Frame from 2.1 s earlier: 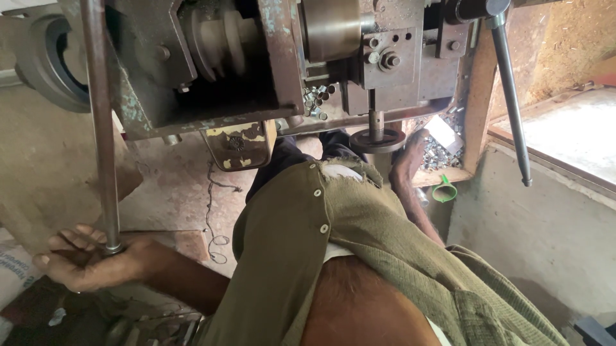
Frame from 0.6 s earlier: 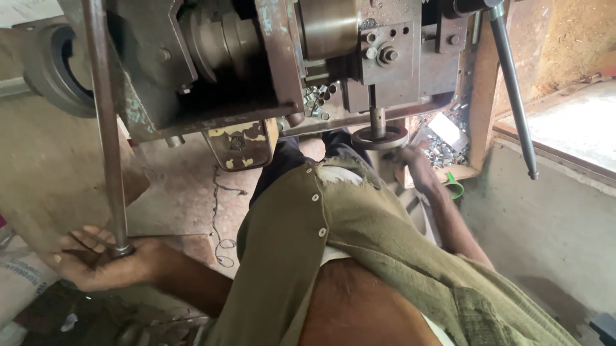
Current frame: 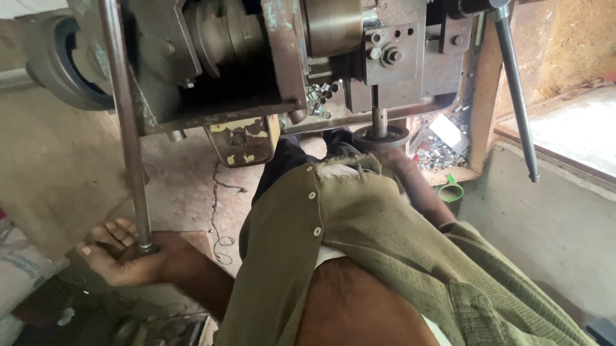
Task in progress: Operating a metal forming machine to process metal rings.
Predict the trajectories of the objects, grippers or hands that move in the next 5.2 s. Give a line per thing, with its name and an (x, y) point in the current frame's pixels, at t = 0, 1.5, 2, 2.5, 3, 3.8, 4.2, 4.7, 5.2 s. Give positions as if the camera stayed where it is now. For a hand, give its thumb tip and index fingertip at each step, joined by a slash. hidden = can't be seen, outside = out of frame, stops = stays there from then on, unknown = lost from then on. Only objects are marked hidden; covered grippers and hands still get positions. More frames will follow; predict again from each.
long steel lever: (128, 125) (111, 125) (110, 125) (118, 127) (114, 126) (116, 131) (116, 129) (114, 131) (127, 132)
left hand: (119, 237)/(88, 249) (103, 235)/(63, 253) (72, 269)/(48, 246) (110, 234)/(75, 250) (99, 261)/(56, 262) (88, 250)/(65, 252) (92, 245)/(68, 250) (92, 240)/(59, 259) (110, 242)/(81, 254)
right hand: (364, 147)/(360, 142) (430, 129)/(425, 131) (358, 151)/(363, 159) (365, 149)/(365, 148) (373, 166)/(375, 151) (433, 132)/(411, 141) (432, 129)/(403, 136) (353, 156)/(355, 136) (374, 147)/(369, 138)

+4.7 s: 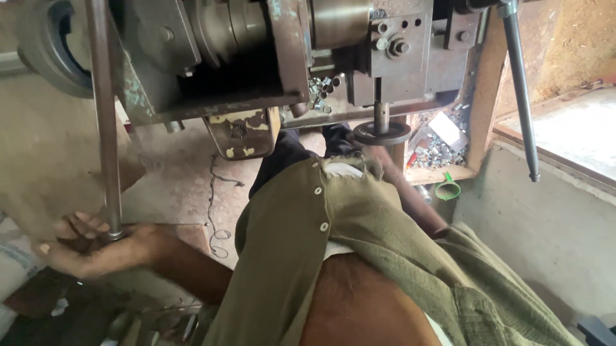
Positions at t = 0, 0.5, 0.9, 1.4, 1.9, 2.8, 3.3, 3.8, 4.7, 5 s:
long steel lever: (107, 117) (120, 119) (105, 115) (111, 117) (111, 121) (111, 122) (109, 122) (118, 122) (114, 124) (114, 129)
left hand: (82, 230)/(48, 249) (101, 232)/(71, 244) (112, 250)/(48, 244) (57, 261)/(68, 226) (54, 263)/(68, 229) (86, 229)/(53, 251) (84, 245)/(32, 252) (81, 277)/(44, 243) (67, 267)/(42, 234) (126, 244)/(53, 258)
right hand: (352, 150)/(354, 130) (373, 142)/(369, 133) (387, 154)/(382, 148) (413, 132)/(391, 139) (433, 127)/(411, 131) (381, 156)/(375, 154) (373, 160)/(368, 145) (398, 139)/(380, 149) (436, 122)/(404, 132) (358, 153)/(361, 137)

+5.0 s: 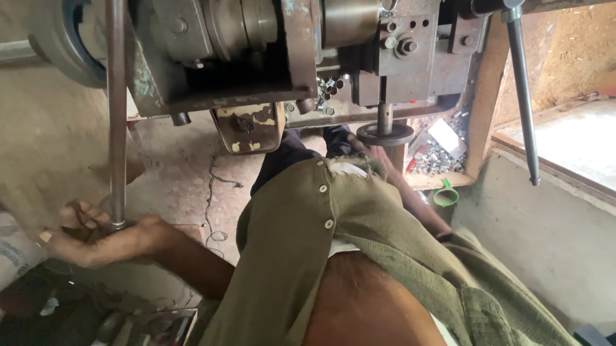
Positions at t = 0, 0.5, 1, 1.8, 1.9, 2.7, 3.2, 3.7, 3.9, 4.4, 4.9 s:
left hand: (124, 228)/(48, 237) (96, 220)/(66, 238) (104, 227)/(36, 233) (96, 261)/(49, 227) (98, 252)/(49, 231) (102, 223)/(46, 231) (96, 240)/(43, 234) (99, 233)/(43, 233) (131, 227)/(53, 230) (117, 226)/(49, 230) (92, 238)/(37, 226)
right hand: (357, 153)/(361, 138) (368, 141)/(361, 133) (395, 156)/(389, 153) (436, 129)/(403, 137) (436, 126)/(402, 134) (398, 156)/(387, 161) (364, 155)/(360, 142) (385, 146)/(377, 150) (428, 128)/(401, 133) (437, 127)/(407, 130) (367, 134)/(369, 132)

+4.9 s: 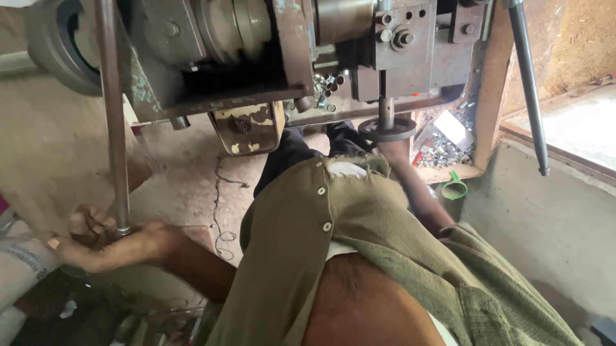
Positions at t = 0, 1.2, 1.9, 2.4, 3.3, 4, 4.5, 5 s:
left hand: (97, 245)/(43, 235) (57, 250)/(53, 219) (84, 260)/(57, 226) (131, 227)/(60, 239) (122, 234)/(61, 246) (103, 241)/(60, 242) (108, 224)/(65, 244) (118, 227)/(65, 243)
right hand: (368, 129)/(371, 127) (386, 139)/(379, 150) (397, 131)/(386, 143) (376, 146)/(371, 146) (368, 167)/(374, 134) (437, 121)/(406, 123) (440, 122)/(408, 125) (398, 131)/(392, 133)

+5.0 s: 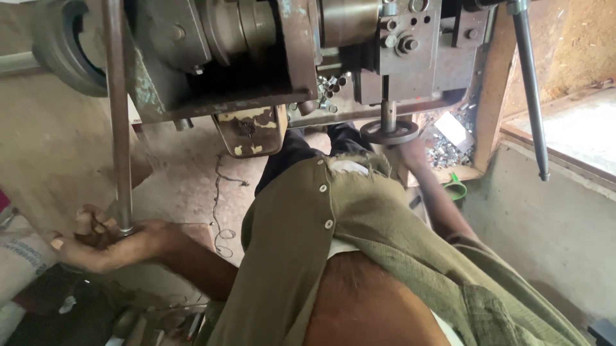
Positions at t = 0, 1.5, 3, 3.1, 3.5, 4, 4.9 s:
left hand: (114, 225)/(61, 240) (104, 239)/(58, 239) (108, 225)/(63, 246) (118, 236)/(57, 243) (103, 254)/(56, 237) (110, 233)/(67, 238) (112, 218)/(65, 241)
right hand: (397, 131)/(391, 134) (438, 122)/(408, 124) (379, 141)/(367, 131) (374, 143)/(366, 134) (378, 142)/(374, 136) (437, 121)/(411, 125) (400, 141)/(392, 139)

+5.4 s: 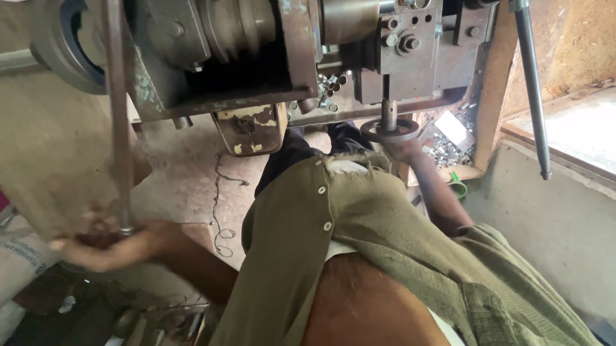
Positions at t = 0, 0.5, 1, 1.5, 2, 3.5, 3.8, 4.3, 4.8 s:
left hand: (80, 246)/(63, 228) (113, 232)/(58, 237) (102, 230)/(60, 239) (97, 226)/(54, 242) (94, 223)/(59, 239) (89, 244)/(53, 236) (96, 228)/(58, 239) (86, 228)/(55, 231) (99, 232)/(53, 245)
right hand: (378, 139)/(367, 132) (376, 144)/(377, 135) (441, 123)/(407, 129) (425, 122)/(398, 130) (398, 147)/(390, 145) (437, 121)/(406, 126) (426, 126)/(402, 141) (396, 149)/(388, 147) (368, 147)/(362, 136)

